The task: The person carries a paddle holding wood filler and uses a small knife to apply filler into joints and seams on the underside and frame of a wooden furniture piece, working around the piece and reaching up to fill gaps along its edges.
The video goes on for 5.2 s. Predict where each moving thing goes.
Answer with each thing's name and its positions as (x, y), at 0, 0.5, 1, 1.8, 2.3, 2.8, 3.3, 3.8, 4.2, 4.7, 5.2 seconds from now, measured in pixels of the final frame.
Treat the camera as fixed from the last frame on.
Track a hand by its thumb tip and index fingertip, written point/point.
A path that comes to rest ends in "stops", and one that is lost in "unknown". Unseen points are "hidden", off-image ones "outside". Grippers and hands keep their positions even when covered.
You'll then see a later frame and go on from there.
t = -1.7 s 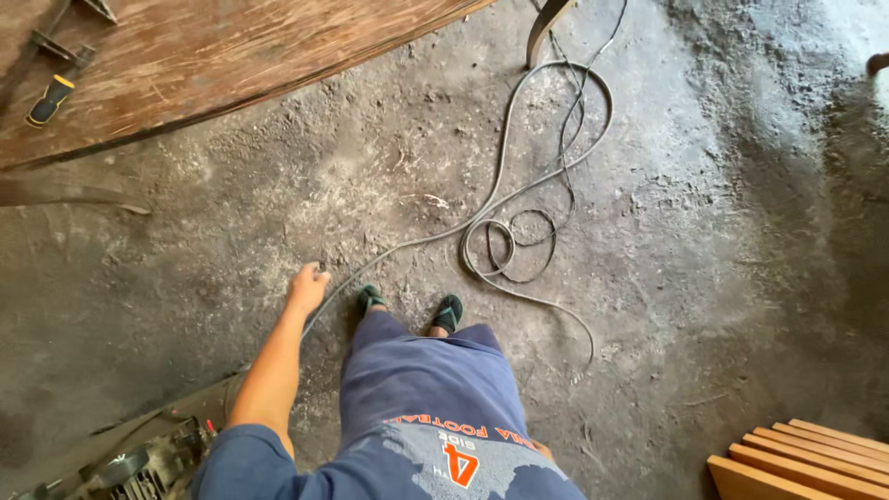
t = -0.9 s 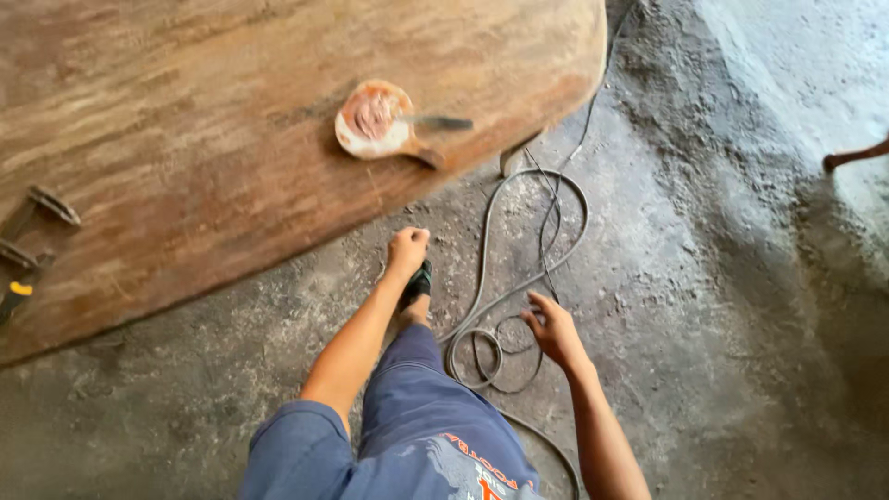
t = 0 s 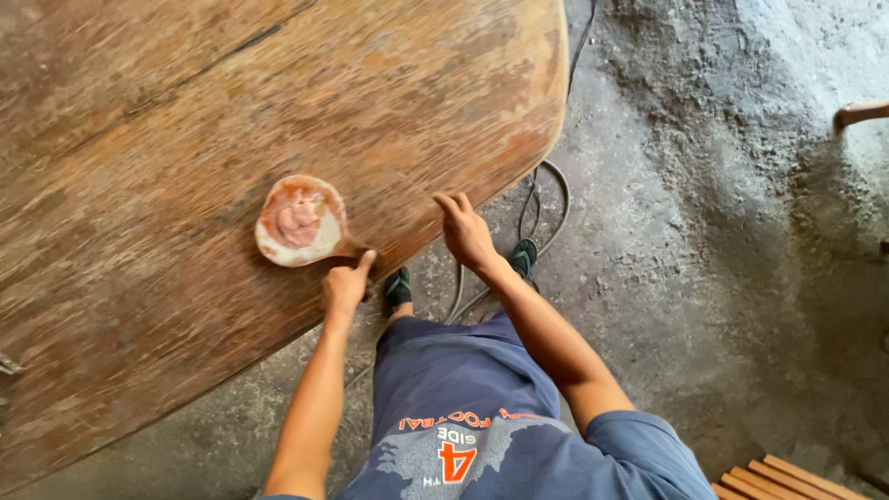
wooden paddle with pink filler: (303, 222) (304, 213) (407, 71) outside outside outside outside outside outside outside outside
small dark-handled knife: (601, 212) (713, 217) (737, 97) outside outside outside outside outside outside outside outside
left hand: (372, 250)/(365, 284) (345, 217)/(352, 223) (446, 109)/(443, 119) outside outside outside outside outside outside outside outside/(586, 2)
right hand: (446, 218)/(436, 196) (712, 223)/(704, 214) (729, 115)/(728, 112) outside outside outside outside outside outside outside outside

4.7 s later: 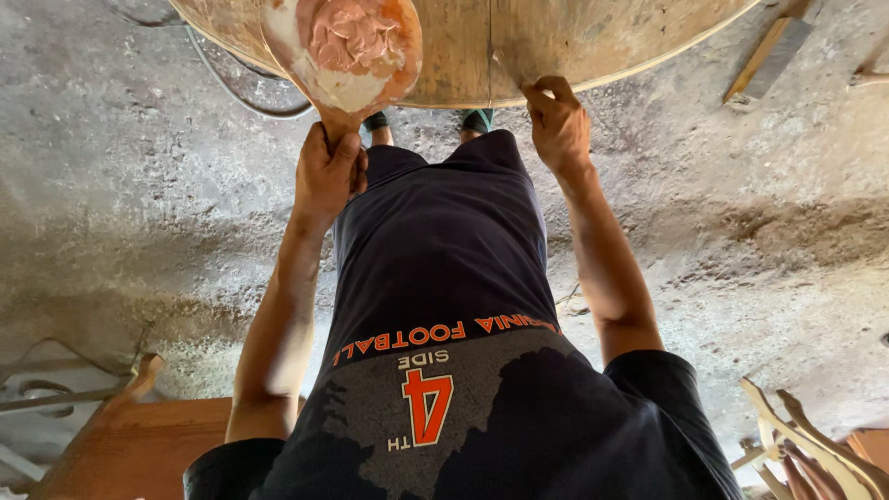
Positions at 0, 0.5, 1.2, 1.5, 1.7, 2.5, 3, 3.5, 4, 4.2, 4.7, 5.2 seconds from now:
wooden paddle with pink filler: (342, 50) (336, 50) (322, 57) (319, 59) (324, 58) (328, 66) (326, 55) (352, 42) (359, 31) (355, 32) (356, 36) (362, 39)
small dark-handled knife: (520, 82) (529, 75) (522, 66) (525, 73) (526, 69) (523, 71) (532, 61) (553, 90) (592, 80) (583, 66) (585, 70) (579, 63)
left hand: (353, 130)/(350, 138) (348, 131)/(346, 142) (339, 133)/(338, 145) (338, 136)/(337, 148) (340, 134)/(337, 147) (344, 139)/(340, 150) (343, 133)/(342, 144) (360, 127)/(357, 133) (356, 103)/(360, 109) (356, 101)/(357, 115) (362, 107)/(358, 120) (372, 118)/(365, 126)
right hand: (530, 95)/(524, 86) (538, 88)/(528, 81) (538, 74)/(533, 76) (543, 80)/(527, 70) (545, 81)/(532, 73) (539, 79)/(524, 74) (553, 67)/(537, 61) (565, 102)/(563, 93) (595, 93)/(596, 80) (591, 82)/(589, 67) (593, 89)/(584, 67) (588, 85)/(580, 68)

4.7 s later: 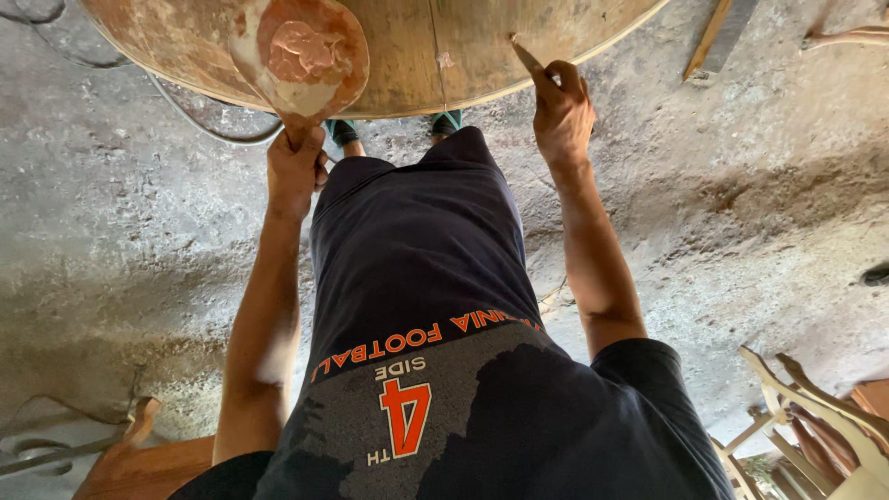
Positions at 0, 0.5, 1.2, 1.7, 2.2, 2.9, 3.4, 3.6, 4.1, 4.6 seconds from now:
wooden paddle with pink filler: (301, 57) (306, 58) (309, 68) (364, 38) (417, 46) (387, 23) (437, 36) stops
small dark-handled knife: (532, 64) (525, 58) (518, 63) (475, 91) (470, 127) (612, 41) (609, 39) (602, 37) (605, 34) (597, 36)
left hand: (317, 125)/(316, 138) (327, 135)/(322, 143) (324, 146)/(320, 155) (367, 134)/(356, 140) (409, 140)/(396, 145) (402, 113)/(393, 125) (448, 124)/(438, 134) stops
right hand: (542, 81)/(531, 61) (538, 78)/(527, 63) (528, 74)/(519, 66) (495, 114)/(485, 96) (488, 139)/(479, 122) (627, 61)/(624, 46) (613, 44)/(611, 43) (611, 46)/(600, 38) stops

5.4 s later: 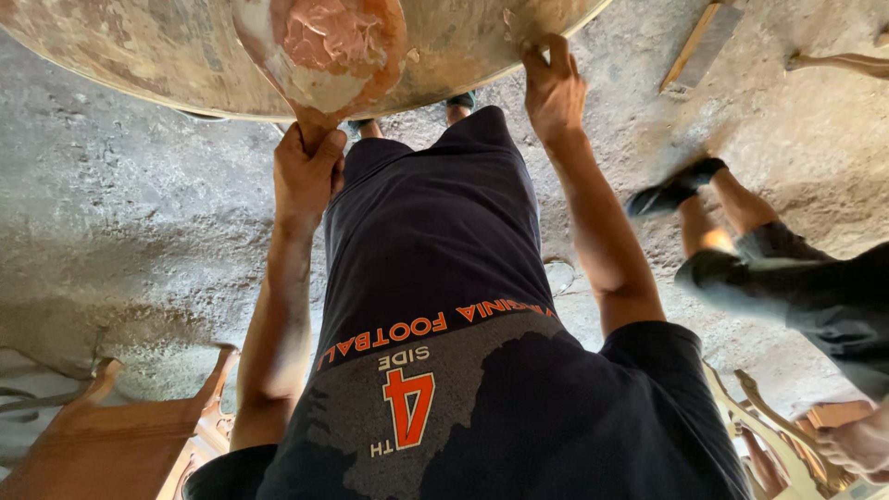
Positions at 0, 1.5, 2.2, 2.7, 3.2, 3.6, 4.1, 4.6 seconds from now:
wooden paddle with pink filler: (321, 47) (308, 46) (319, 32) (365, 4) (370, 17) (351, 28) (395, 39) (399, 43)
small dark-handled knife: (526, 44) (525, 41) (513, 48) (441, 51) (474, 106) (614, 17) outside outside
left hand: (339, 129)/(332, 141) (333, 128)/(326, 140) (339, 122)/(330, 132) (372, 115)/(356, 119) (366, 124)/(342, 126) (373, 127)/(361, 133) (421, 136)/(406, 148) (429, 137)/(413, 148)
right hand: (535, 47)/(528, 48) (538, 48)/(530, 44) (529, 59)/(525, 54) (468, 78)/(453, 55) (488, 129)/(485, 106) (626, 46)/(623, 28) (626, 4)/(619, 0) outside

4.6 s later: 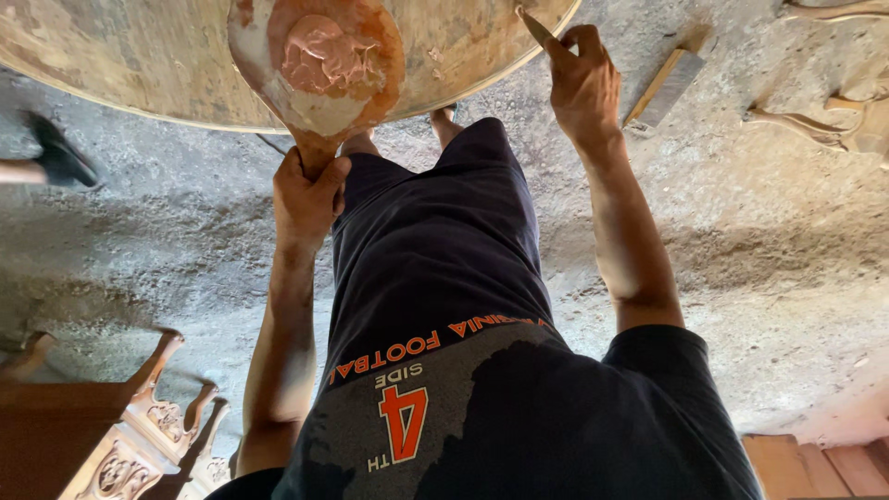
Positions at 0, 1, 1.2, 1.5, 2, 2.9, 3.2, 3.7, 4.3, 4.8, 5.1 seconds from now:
wooden paddle with pink filler: (317, 64) (334, 66) (333, 63) (330, 67) (324, 68) (320, 70) (328, 66) (345, 52) (351, 31) (225, 60) (285, 81)
small dark-handled knife: (543, 36) (531, 37) outside outside (552, 1) outside (539, 4) (441, 72) (396, 108) outside outside
left hand: (345, 157)/(329, 166) (360, 159)/(345, 164) (360, 160)/(347, 166) (359, 160)/(344, 168) (355, 158)/(341, 164) (353, 162)/(340, 167) (356, 157)/(342, 164) (368, 151)/(355, 152) (348, 125)/(336, 126) (281, 117)/(270, 126) (339, 147)/(330, 157)
right hand: (564, 35)/(536, 16) (554, 46)/(543, 39) (578, 12)/(570, 2) (562, 17)/(555, 8) (572, 12)/outside (564, 8)/outside (569, 12)/(551, 8) (467, 86)/(453, 69) (426, 92)/(410, 90) (552, 6)/outside outside

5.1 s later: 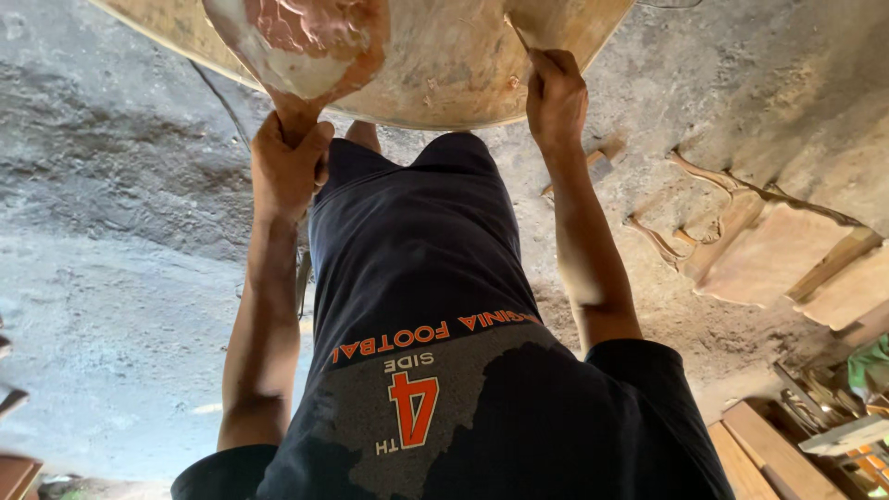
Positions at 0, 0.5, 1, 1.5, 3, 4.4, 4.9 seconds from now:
wooden paddle with pink filler: (299, 37) (296, 51) (303, 50) (311, 45) (309, 39) (299, 33) (282, 57)
small dark-handled knife: (525, 42) (518, 39) (521, 33) (517, 36) (598, 2) outside hidden
left hand: (328, 124)/(314, 129) (329, 135)/(316, 141) (334, 134)/(322, 136) (341, 130)/(327, 138) (338, 137)/(326, 142) (333, 135)/(320, 144) (324, 147)/(312, 154)
right hand: (535, 69)/(530, 52) (536, 66)/(528, 47) (539, 65)/(528, 44) (539, 57)/(529, 42) (607, 35)/(602, 14) outside unknown

